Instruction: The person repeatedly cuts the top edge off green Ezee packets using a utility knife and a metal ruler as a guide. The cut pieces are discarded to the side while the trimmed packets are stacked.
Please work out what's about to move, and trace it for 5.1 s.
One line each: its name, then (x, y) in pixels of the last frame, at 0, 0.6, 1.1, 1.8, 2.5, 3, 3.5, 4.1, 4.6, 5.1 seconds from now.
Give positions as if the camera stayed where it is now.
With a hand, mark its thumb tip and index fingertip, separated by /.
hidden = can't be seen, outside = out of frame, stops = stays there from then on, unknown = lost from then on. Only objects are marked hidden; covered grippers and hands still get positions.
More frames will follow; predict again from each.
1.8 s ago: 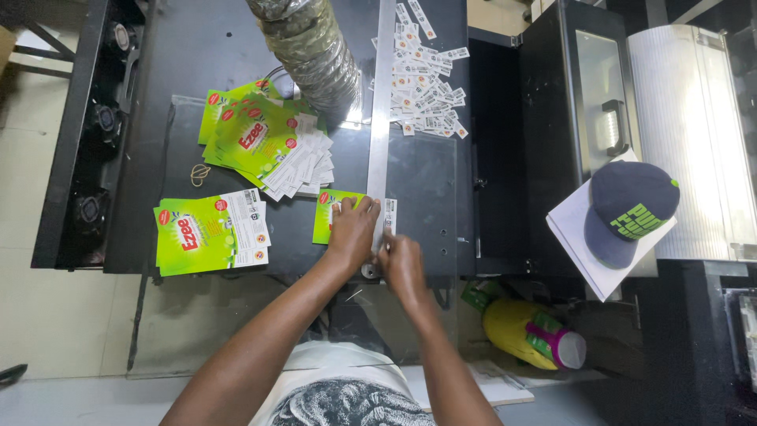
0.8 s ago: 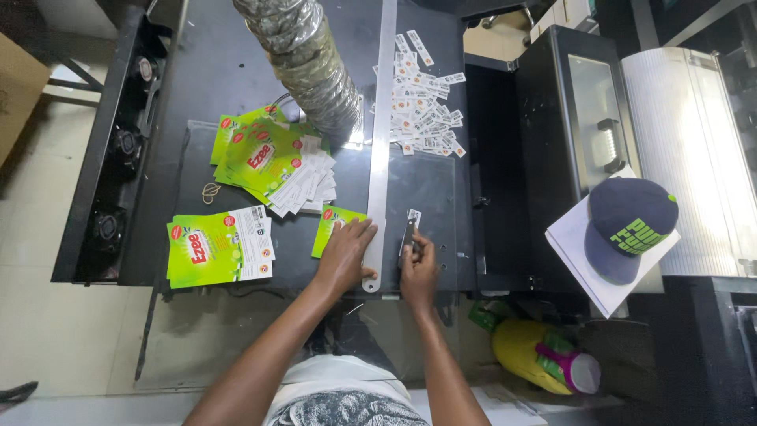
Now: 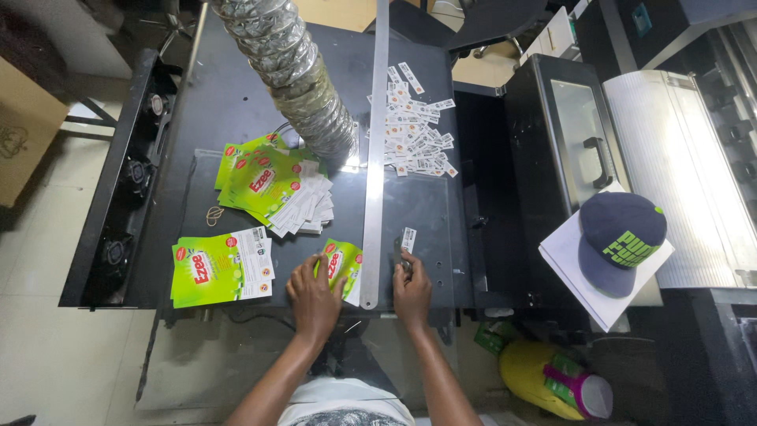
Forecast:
utility knife blade: (406, 265) (400, 256) (420, 272) (403, 172) (428, 176) (407, 257) (400, 274) (383, 291) stops
green Ezee packet: (339, 270) (264, 187) (264, 194) stops
green Ezee packet: (225, 263) (225, 263) (225, 263) (230, 269) (229, 272) (229, 271) (333, 264) (357, 254) stops
white packet edge strip: (407, 248) (407, 249) (406, 253) (410, 165) hidden hidden hidden hidden hidden hidden
left hand: (344, 282)/(326, 258) (264, 195)/(240, 171) (260, 226)/(239, 209) (245, 314)/(236, 281) (229, 317)/(232, 292) (214, 289)/(236, 280) (335, 291)/(339, 296) (365, 271)/(373, 246) (373, 275)/(374, 244) (373, 272)/(374, 246)
right hand: (401, 269)/(401, 259) (399, 270)/(400, 260) (426, 274)/(420, 275) (411, 179)/(412, 180) (435, 186)/(434, 185) (412, 267)/(411, 264) (410, 283)/(404, 281) (391, 301)/(386, 299) stops

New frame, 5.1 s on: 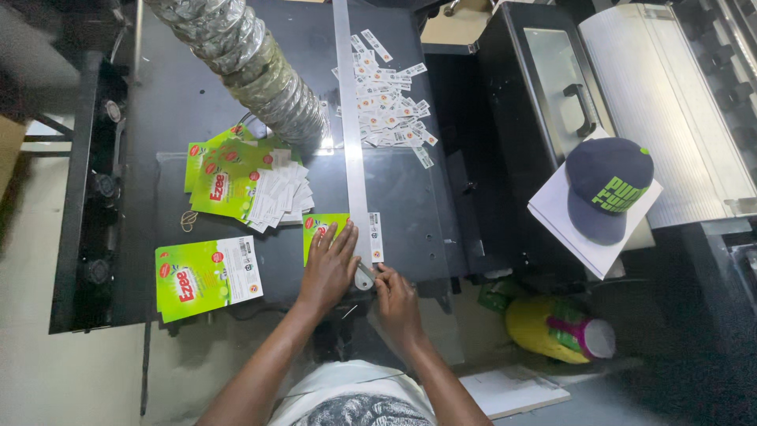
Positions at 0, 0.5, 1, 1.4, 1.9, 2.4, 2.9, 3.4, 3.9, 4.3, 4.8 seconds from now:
utility knife blade: (369, 272) (368, 273) (368, 273) (368, 271) (382, 230) (373, 217) (371, 229) (373, 267) (381, 273) (373, 217) (376, 267)
left hand: (360, 256)/(358, 230) (360, 258)/(358, 231) (358, 262)/(358, 231) (359, 270)/(357, 231) (363, 281)/(357, 232) stops
right hand: (377, 279)/(378, 282) (378, 279)/(378, 282) (377, 281)/(378, 283) (377, 277)/(378, 279) (393, 238)/(393, 234) (367, 222)/(368, 212) (368, 241)/(368, 229) (372, 284)/(370, 270) (385, 288)/(387, 267) (372, 224)/(370, 211) (380, 287)/(377, 269)

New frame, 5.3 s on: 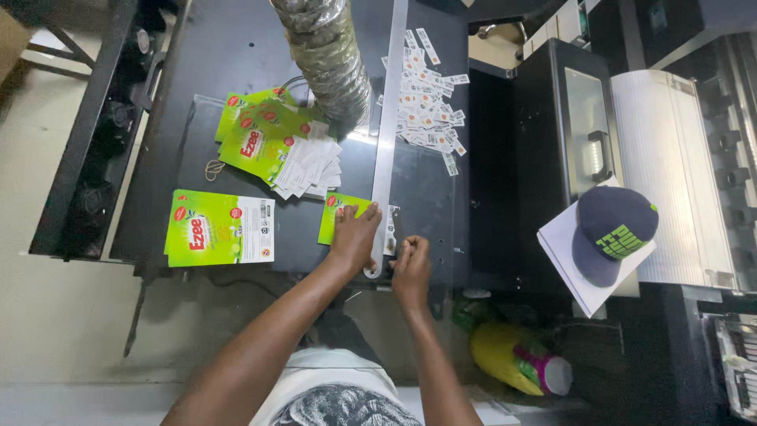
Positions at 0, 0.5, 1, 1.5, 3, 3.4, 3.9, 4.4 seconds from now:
utility knife blade: (397, 228) (410, 236) (397, 216) (393, 209) (416, 234) (415, 236) (415, 238) (435, 236)
green Ezee packet: (356, 222) (351, 221) (350, 221) (351, 220) (337, 232) (312, 243) (298, 198) (270, 152)
white packet edge strip: (392, 230) (397, 227) (395, 228) hidden (410, 231) stops
left hand: (372, 269)/(378, 214) (372, 267)/(378, 212) (373, 268)/(379, 214) (373, 264)/(380, 214) (367, 256)/(365, 239) (353, 257)/(322, 221) (338, 211)/(322, 175) (309, 176)/(296, 134)
right hand: (408, 244)/(407, 241) (419, 248)/(417, 245) (403, 225)/(403, 214) (391, 216)/(389, 211) (426, 238)/(422, 234) (423, 238)/(420, 234) (426, 239)/(420, 237) (438, 243)/(428, 245)

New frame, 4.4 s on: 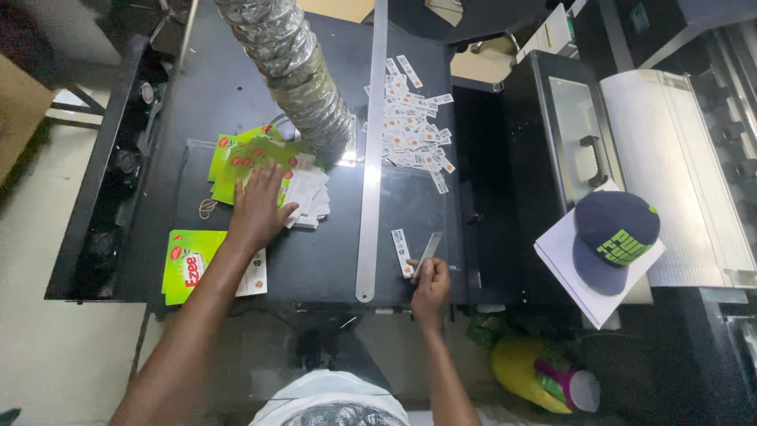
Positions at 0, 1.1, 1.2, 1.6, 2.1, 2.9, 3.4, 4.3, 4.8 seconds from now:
utility knife blade: (427, 254) (411, 176) (412, 202) (424, 252) (415, 261) (414, 258) (395, 257) stops
green Ezee packet: (216, 264) (216, 260) (218, 263) (221, 253) (317, 265) (351, 256) (354, 250) stops
white packet edge strip: (402, 252) (403, 166) stops
left hand: (297, 206)/(281, 167) (197, 306)/(203, 275) (198, 305)/(201, 282) (186, 300)/(212, 267) (298, 295)/(310, 283) (366, 282)/(367, 249) (367, 277)/(367, 247) stops
right hand: (431, 261)/(421, 264) (414, 188)/(409, 194) (420, 201)/(415, 207) (428, 258)/(422, 264) (422, 264)/(412, 263) (422, 266)/(412, 267) (404, 264)/(397, 267) stops

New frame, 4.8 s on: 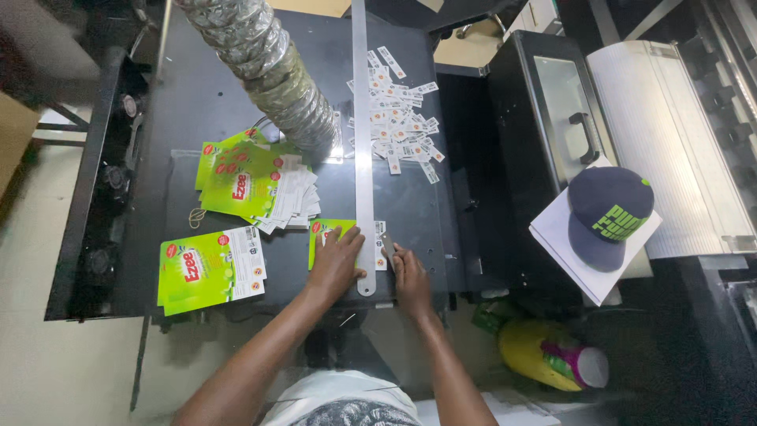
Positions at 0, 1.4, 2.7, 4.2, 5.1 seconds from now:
utility knife blade: (389, 248) (386, 249) (387, 249) (380, 229) (381, 236)
right hand: (397, 256)/(392, 260) (394, 254)/(391, 258) (393, 255)/(392, 258) (378, 238)/(382, 229) (378, 250)/(375, 234)

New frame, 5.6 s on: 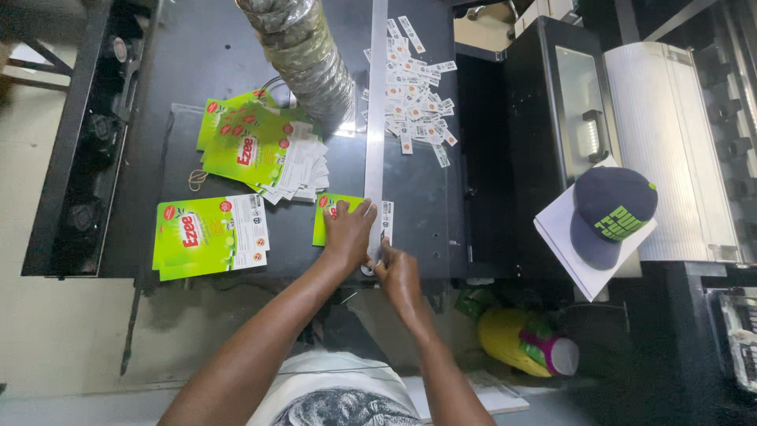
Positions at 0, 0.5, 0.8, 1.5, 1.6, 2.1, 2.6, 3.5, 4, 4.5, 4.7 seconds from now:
utility knife blade: (383, 243) (382, 252) (381, 273) (389, 226) (390, 230) (392, 224) (389, 218) (398, 222) stops
right hand: (381, 263)/(379, 246) (380, 269)/(379, 251) (378, 290)/(380, 267) (393, 243)/(394, 236) (395, 249)/(396, 244) (397, 243)/(397, 236) (396, 233)/(394, 227) (389, 249)/(390, 232) stops

